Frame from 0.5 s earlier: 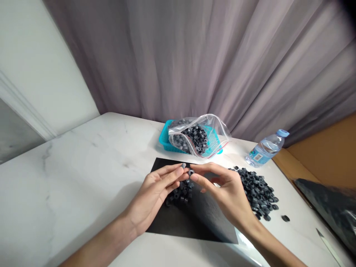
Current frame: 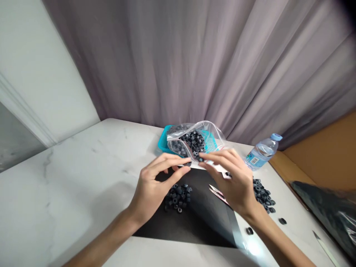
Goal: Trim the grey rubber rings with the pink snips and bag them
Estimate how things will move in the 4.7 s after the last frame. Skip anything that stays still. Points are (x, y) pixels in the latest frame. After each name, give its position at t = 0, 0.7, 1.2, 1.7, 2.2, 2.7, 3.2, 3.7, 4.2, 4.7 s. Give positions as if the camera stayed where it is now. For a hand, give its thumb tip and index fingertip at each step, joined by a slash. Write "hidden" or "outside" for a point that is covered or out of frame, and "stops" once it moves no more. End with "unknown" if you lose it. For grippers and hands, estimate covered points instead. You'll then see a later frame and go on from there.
grey rubber ring: hidden hidden (166, 186) (176, 180) (175, 177) (178, 180) (179, 185) (179, 178) (181, 181) (178, 182)
grey rubber ring: hidden hidden (173, 178) (180, 187) (181, 183) (182, 186) (183, 181) (187, 177) (195, 170) (201, 148)
left hand: (188, 166)/(192, 158) (166, 188)/(164, 188) (168, 187)/(169, 187) (176, 183)/(173, 186) (176, 181)/(174, 174) (177, 183)/(178, 176) (180, 179)/(186, 181) (179, 177)/(184, 176) (181, 182)/(183, 178) (180, 187)/(183, 179)
right hand: (202, 164)/(199, 156) (169, 185)/(165, 181) (173, 177)/(173, 179) (179, 183)/(179, 184) (183, 181)/(182, 185) (183, 182)/(179, 185) (186, 183)/(183, 181) (192, 180)/(189, 177) (200, 174)/(196, 167) (204, 152)/(201, 149)

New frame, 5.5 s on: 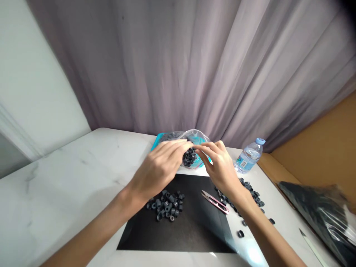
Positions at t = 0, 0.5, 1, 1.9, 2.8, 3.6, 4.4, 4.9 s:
left hand: (180, 157)/(193, 149) (156, 203)/(157, 200) (163, 195)/(164, 193) (164, 194)/(166, 196) (162, 183)/(163, 186) (162, 183)/(160, 186) (188, 156)/(195, 144) (189, 157)/(191, 153)
right hand: (199, 152)/(193, 148) (163, 194)/(162, 192) (167, 185)/(169, 189) (169, 194)/(171, 194) (175, 188)/(177, 189) (175, 194)/(173, 189) (191, 147)/(190, 148) (191, 150)/(187, 153)

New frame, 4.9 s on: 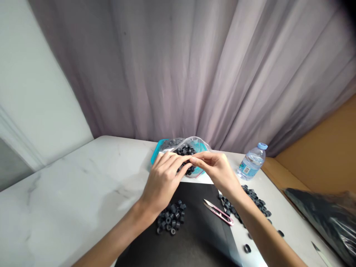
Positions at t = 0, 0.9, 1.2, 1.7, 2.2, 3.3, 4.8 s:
grey rubber ring: hidden hidden hidden hidden (165, 207) (170, 200) (171, 194)
left hand: (190, 165)/(192, 161) (192, 162)/(195, 158) (192, 164)/(192, 159) (186, 163)/(196, 153) (165, 208)/(165, 208) (169, 206)/(174, 193) (168, 195)/(174, 191)
right hand: (191, 159)/(188, 161) (197, 152)/(196, 158) (206, 201)/(209, 200) (205, 261)/outside (209, 265)/outside (184, 201)/(183, 194) (178, 207)/(176, 205)

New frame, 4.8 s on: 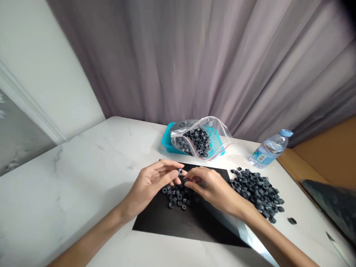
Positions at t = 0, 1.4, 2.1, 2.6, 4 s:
grey rubber ring: (181, 171) (192, 175) (189, 171) (189, 172) (195, 163)
grey rubber ring: (186, 180) (198, 171) (196, 173) (195, 170) (207, 141)
left hand: (179, 172)/(184, 169) (188, 180)/(192, 174) (185, 178)/(188, 171) (189, 177)/(188, 169) (194, 166)/(196, 161)
right hand: (186, 184)/(185, 182) (198, 177)/(198, 170) (199, 180)/(195, 172) (198, 175)/(197, 168) (210, 145)/(209, 141)

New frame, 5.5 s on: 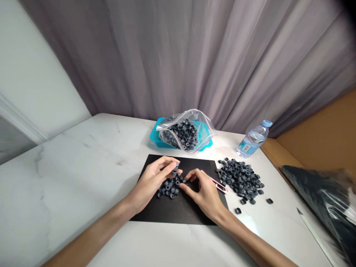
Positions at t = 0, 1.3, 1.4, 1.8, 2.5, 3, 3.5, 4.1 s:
grey rubber ring: (175, 168) (188, 176) (187, 177) (187, 176) (183, 174) (178, 174) hidden hidden
grey rubber ring: (183, 181) (194, 174) (190, 177) (201, 170) hidden hidden hidden hidden
left hand: (178, 162)/(179, 163) (188, 177)/(186, 181) (188, 178)/(187, 181) (186, 172)/(188, 180) (180, 171)/(184, 177) (180, 168)/(181, 179) (167, 158)/(186, 174) (173, 169)/(185, 172)
right hand: (184, 183)/(187, 182) (195, 175)/(193, 174) (192, 178)/(191, 177) (205, 169)/(204, 171) (192, 139)/(186, 131) (183, 176)/(181, 177) (185, 159)/(181, 154) (185, 174)/(183, 177)

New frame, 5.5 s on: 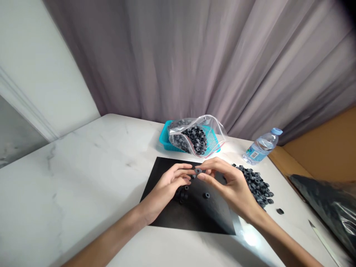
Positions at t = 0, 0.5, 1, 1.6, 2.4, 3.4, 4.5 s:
pink snips: (223, 189) (223, 189) (223, 189) (223, 189) (223, 189) (231, 178) (219, 194)
grey rubber ring: (192, 177) (192, 177) (194, 177) (198, 180) (210, 189) stops
left hand: (190, 178)/(192, 167) (195, 181)/(196, 172) (193, 171)/(198, 174) (194, 174)/(203, 175) (213, 190)/(217, 184) (210, 189)/(215, 186) (211, 190)/(214, 185)
right hand: (201, 175)/(197, 171) (208, 177)/(201, 170) (210, 197)/(206, 198) (212, 190)/(209, 188) (208, 199)/(205, 199) (233, 178)/(227, 184) (222, 204)/(220, 182)

